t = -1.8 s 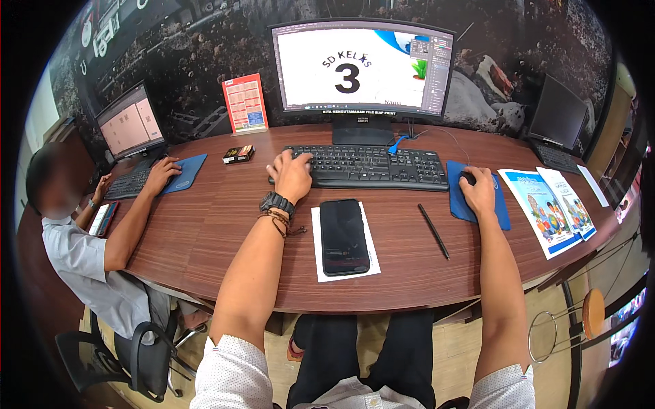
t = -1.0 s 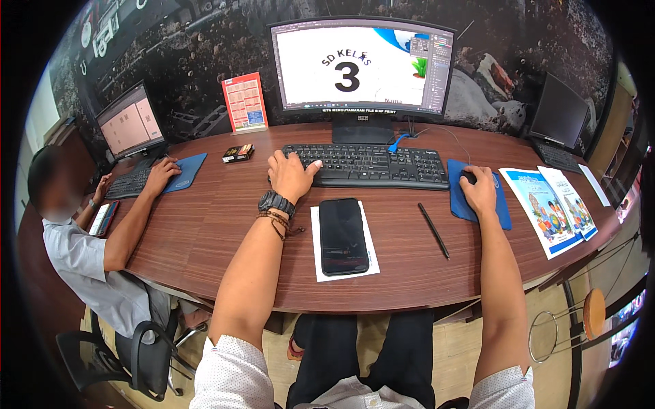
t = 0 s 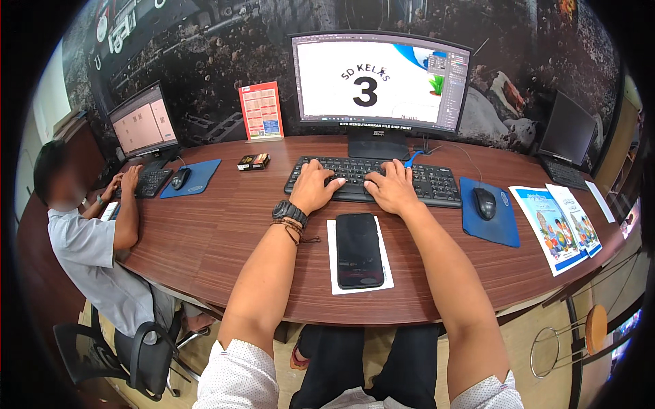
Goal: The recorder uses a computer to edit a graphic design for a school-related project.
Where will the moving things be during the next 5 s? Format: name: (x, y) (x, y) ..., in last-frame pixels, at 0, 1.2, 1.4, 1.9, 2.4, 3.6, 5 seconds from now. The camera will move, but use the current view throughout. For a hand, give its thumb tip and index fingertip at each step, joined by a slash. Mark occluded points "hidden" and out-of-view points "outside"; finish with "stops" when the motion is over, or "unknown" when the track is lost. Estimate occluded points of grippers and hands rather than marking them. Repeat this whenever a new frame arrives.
left hand: (342, 182)/(331, 175) (341, 183)/(330, 181) (340, 183)/(328, 181) (338, 182)/(327, 180) (339, 182)/(328, 180) (336, 180)/(317, 172) unknown
right hand: (368, 185)/(369, 177) (474, 197)/(478, 187) stops

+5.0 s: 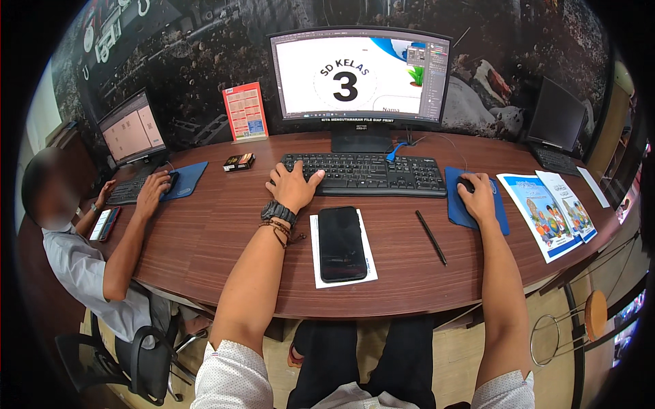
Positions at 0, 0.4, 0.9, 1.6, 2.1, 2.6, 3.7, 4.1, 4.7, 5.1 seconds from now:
right hand: (461, 186)/(465, 177) (461, 186)/(464, 176) (461, 186)/(464, 176) (462, 187)/(465, 176) (462, 187)/(466, 177) (461, 186)/(464, 175) (406, 194)/(398, 186) (422, 189)/(417, 183) (460, 182)/(465, 172) (462, 188)/(465, 176)

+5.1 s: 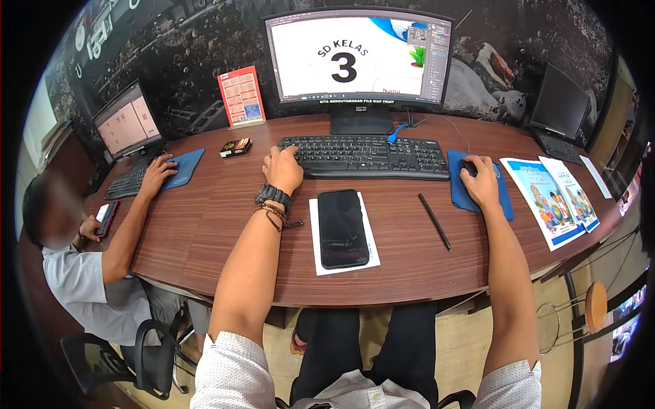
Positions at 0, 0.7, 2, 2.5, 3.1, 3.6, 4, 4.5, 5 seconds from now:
left hand: (291, 164)/(294, 149) (306, 159)/(306, 150) (319, 154)/(291, 155) (329, 158)/(313, 145) (326, 157)/(308, 145) (324, 158)/(302, 146) (323, 165)/(299, 151) (324, 164)/(311, 159) (319, 162)/(299, 151)
right hand: (464, 171)/(467, 159) (466, 171)/(470, 160) (467, 172)/(471, 161) (467, 172)/(471, 161) (468, 173)/(471, 161) (447, 165)/(447, 152) (385, 161)/(388, 154) (463, 169)/(467, 159) (467, 170)/(470, 160)

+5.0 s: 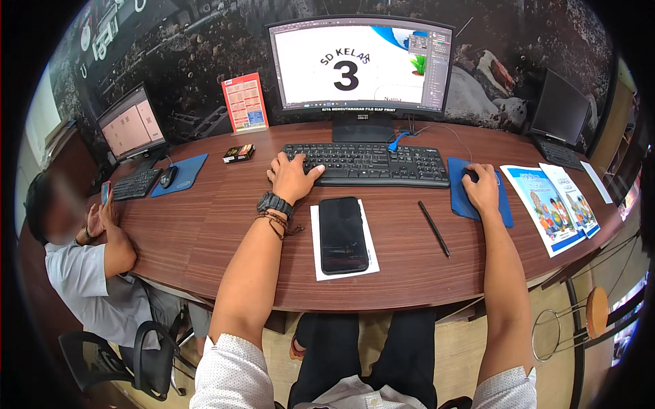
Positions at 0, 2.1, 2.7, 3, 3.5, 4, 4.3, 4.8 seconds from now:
right hand: (468, 178)/(471, 168) (466, 175)/(470, 167) (467, 175)/(470, 166) (462, 177)/(457, 168) (466, 177)/(470, 167) stops

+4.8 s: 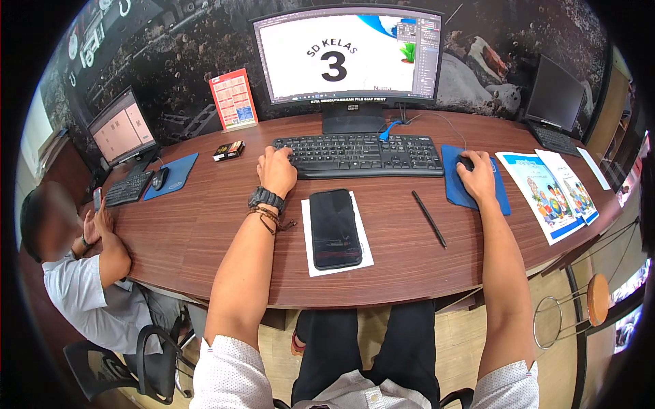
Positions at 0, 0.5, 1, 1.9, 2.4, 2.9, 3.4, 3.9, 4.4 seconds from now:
left hand: (285, 165)/(290, 152) (297, 156)/(292, 150) (312, 152)/(292, 145) unknown

